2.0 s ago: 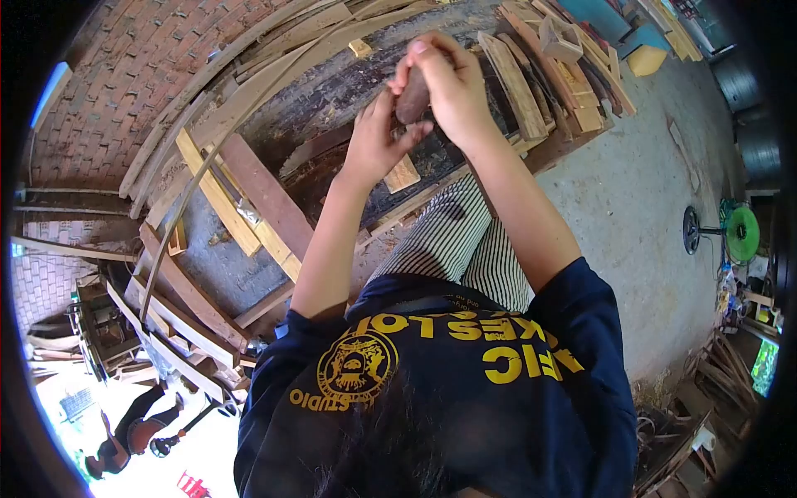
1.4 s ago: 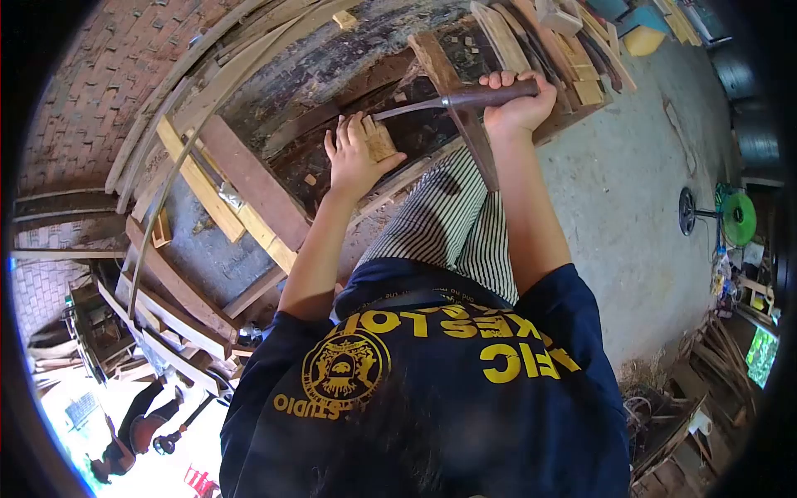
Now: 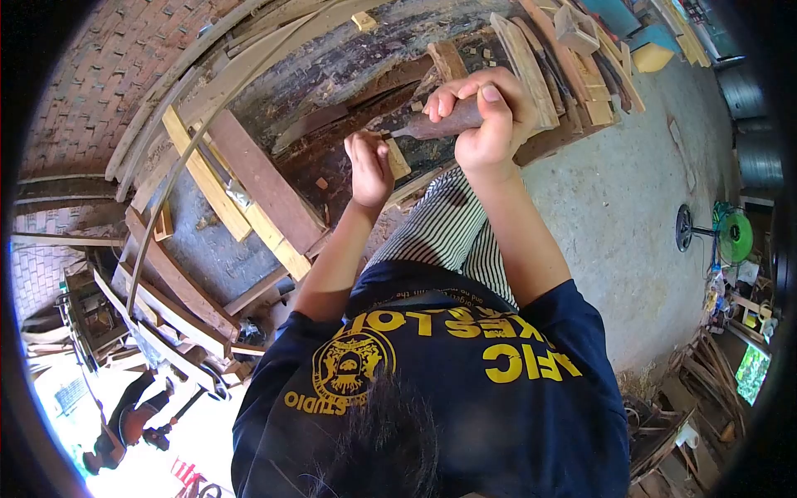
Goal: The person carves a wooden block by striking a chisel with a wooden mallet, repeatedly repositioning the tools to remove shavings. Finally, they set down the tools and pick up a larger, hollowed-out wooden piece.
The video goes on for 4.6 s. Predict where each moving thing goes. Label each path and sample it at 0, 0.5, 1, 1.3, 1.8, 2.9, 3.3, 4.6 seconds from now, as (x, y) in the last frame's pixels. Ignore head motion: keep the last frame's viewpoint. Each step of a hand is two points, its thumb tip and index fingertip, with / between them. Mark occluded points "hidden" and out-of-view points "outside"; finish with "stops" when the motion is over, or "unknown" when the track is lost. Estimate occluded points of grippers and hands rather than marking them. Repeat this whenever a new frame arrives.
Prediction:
chisel with dark wooden handle: (426, 126) (422, 129) (406, 153) (401, 147) (401, 153) (460, 207) (453, 208) (459, 198)
small pale wooden block: (392, 158) (388, 162) (386, 173) (384, 174) (376, 181) (376, 181) (376, 181) (385, 168)
left hand: (386, 141)/(376, 139) (374, 154)/(375, 142) (369, 165)/(374, 158) (369, 166)/(372, 160) (396, 216)/(400, 213) (470, 451)/(497, 480) (469, 447)/(487, 475) (394, 187)/(377, 133)
right hand: (487, 86)/(464, 98) (485, 85)/(463, 99) (433, 105)/(420, 118) (428, 95)/(415, 109) (417, 107)/(410, 116) (534, 170)/(503, 174) (523, 169)/(493, 172) (536, 165)/(502, 169)

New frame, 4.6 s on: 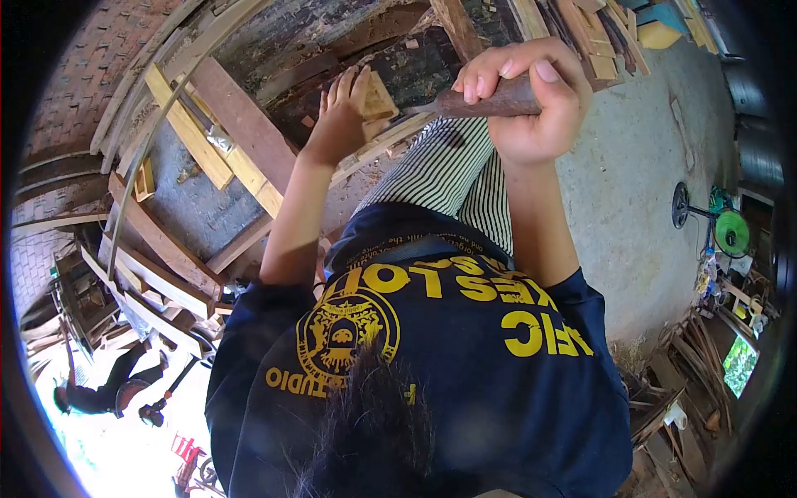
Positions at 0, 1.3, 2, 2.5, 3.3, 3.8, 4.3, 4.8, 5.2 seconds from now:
chisel with dark wooden handle: (461, 102) (456, 50) (442, 21) (412, 18) (450, 30) (450, 33) (427, 38) (426, 57) (426, 73)
long wooden mallet bar: (462, 34) (462, 34) (467, 46) (468, 50) (638, 27) (637, 1) (677, 16) outside outside
small pale wooden block: (376, 98) (393, 78) (415, 88) stops
left hand: (386, 123)/(367, 66) (404, 102)/(384, 50) (469, 67)/outside (451, 33)/(443, 9) (481, 58)/(474, 41) (480, 64)/(472, 47) (464, 59)/(450, 50) (465, 70)/(466, 52) (458, 83)/(461, 70)
right hand: (548, 69)/(509, 72) outside (413, 19)/outside (471, 95)/(501, 75) (687, 82)/(633, 79) (667, 116)/(646, 65) (722, 111)/(660, 63) (548, 131)/(575, 124) (564, 151)/(577, 143)

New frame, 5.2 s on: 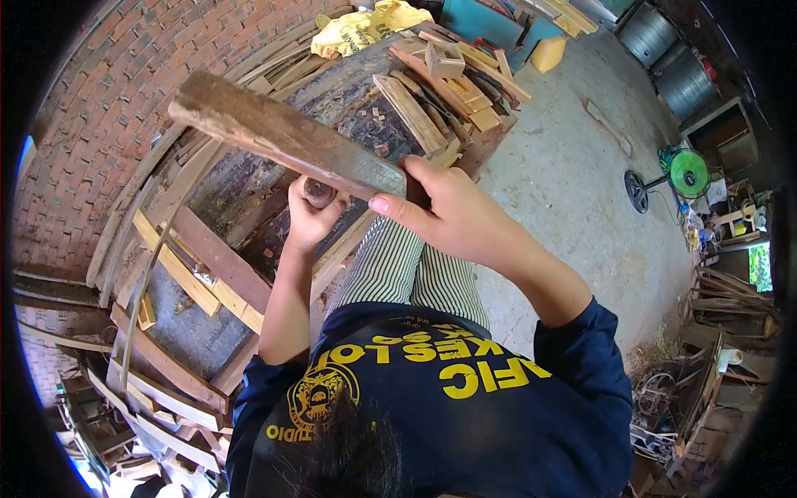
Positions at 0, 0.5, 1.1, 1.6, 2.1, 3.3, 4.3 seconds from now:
chisel with dark wooden handle: (320, 195) (378, 282) (305, 277) (272, 198) (283, 189) (296, 175) (274, 206)
long wooden mallet bar: (296, 142) (350, 198) (380, 191) (403, 205) (402, 202) (372, 76) (347, 162)
left hand: (344, 195)/(341, 185) (394, 282)/(390, 269) (329, 250)/(321, 256) (291, 186)/(279, 186) (309, 185)/(301, 181) (323, 176)/(316, 177) (295, 205)/(285, 199)
right hand: (377, 208)/(409, 197) (383, 219)/(405, 216) (408, 230)/(424, 239) (417, 253)/(429, 246) (416, 252)/(430, 246) (391, 171)/(407, 122) (378, 212)/(397, 207)

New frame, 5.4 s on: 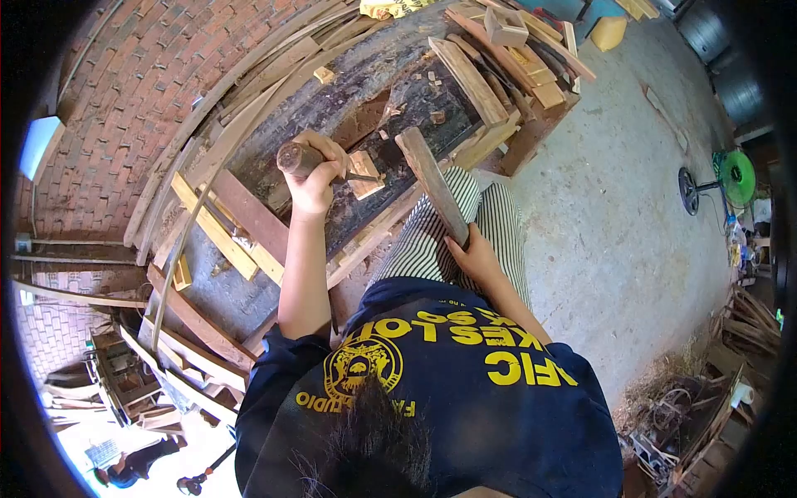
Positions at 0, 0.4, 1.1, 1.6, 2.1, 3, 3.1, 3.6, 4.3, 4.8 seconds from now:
chisel with dark wooden handle: (314, 164) (317, 161) (328, 151) (326, 151) (307, 173) (261, 196) (302, 198) (331, 237) (326, 247) (340, 199)
long wooden mallet bar: (435, 187) (434, 187) (400, 58) (325, 111) (353, 126) (431, 195) stops
small pale wooden block: (362, 174) (362, 174) (362, 174) (362, 174) (362, 174) (362, 174) (362, 174) (343, 189) (353, 193) (365, 188)
left hand: (334, 164)/(326, 158) (339, 163)/(332, 155) (351, 155)/(348, 151) (353, 150)/(350, 136) (323, 174)/(319, 167) (281, 183)/(278, 182) (324, 189)/(312, 205) (340, 208)/(334, 214) (338, 211)/(330, 220) (362, 204)/(343, 183)
right hand: (449, 239)/(467, 233) (448, 239)/(466, 234) (464, 181)/(474, 150) (428, 189)/(459, 158) (429, 193)/(449, 171) (452, 247)/(471, 237) (448, 250)/(467, 241) (450, 254)/(467, 246) stops

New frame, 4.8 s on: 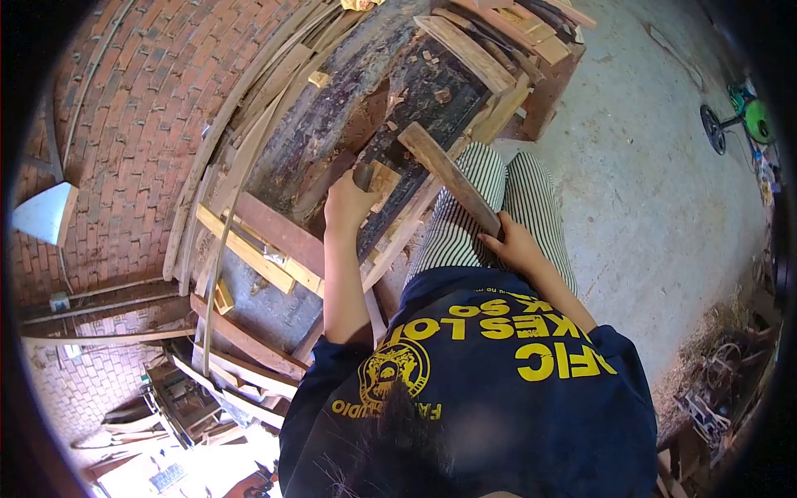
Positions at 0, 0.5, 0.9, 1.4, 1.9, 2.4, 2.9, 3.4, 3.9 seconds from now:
chisel with dark wooden handle: (360, 199) (364, 190) (373, 200) (354, 213) (362, 187) (286, 221) (298, 183) (303, 173) (299, 154)
long wooden mallet bar: (452, 181) (452, 178) (453, 181) (453, 181) (447, 172) (449, 177) (452, 177) (452, 177) (449, 155)
small pale wooden block: (382, 184) (394, 175) (413, 186) (387, 202) (383, 174) stops
left hand: (383, 200)/(361, 182) (384, 193)/(371, 174) (399, 210)/(383, 175) (397, 220)/(369, 177) (393, 192)/(373, 159) (272, 186)/(271, 191) (297, 174)/(292, 161) (305, 167)/(300, 153) (305, 142)/(301, 133)
right hand: (482, 238)/(498, 229) (478, 223)/(497, 191) (406, 207)/(413, 162) (408, 197)/(390, 214) (480, 207)/(476, 204) (470, 231)/(488, 197) (478, 233)/(490, 210) (478, 234)/(489, 215) (479, 218)/(484, 201)

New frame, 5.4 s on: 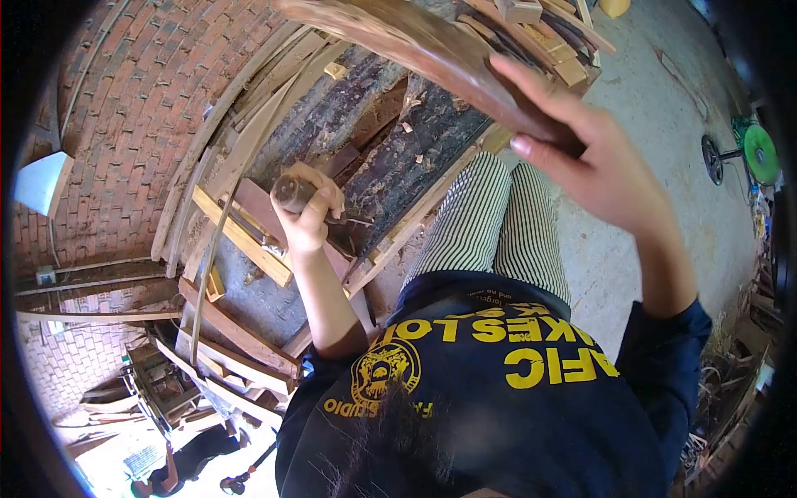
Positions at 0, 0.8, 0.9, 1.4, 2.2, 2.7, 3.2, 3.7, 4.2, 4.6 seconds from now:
chisel with dark wooden handle: (306, 202) (318, 249) (322, 264) (369, 279) (507, 222) (514, 200) (496, 194) (439, 133) (438, 127) (440, 125)
long wooden mallet bar: (442, 60) (388, 197) (378, 229) (396, 219) (437, 192) (440, 187) (438, 186) (459, 209) stops
left hand: (329, 189)/(323, 190) (343, 229)/(333, 231) (348, 246)/(337, 247) (395, 261)/(385, 263) (507, 241)/(502, 219) (515, 230)/(497, 221) (502, 218)/(496, 213) (446, 144)/(440, 159) stops
right hand: (522, 149)/(493, 71) (437, 238)/(419, 204) (428, 259)/(407, 227) (440, 267)/(434, 222) (475, 247)/(471, 224) (479, 241)/(474, 228) (476, 247)/(471, 236) (568, 75)/(574, 67) (544, 63)/(568, 40) (508, 13)/outside

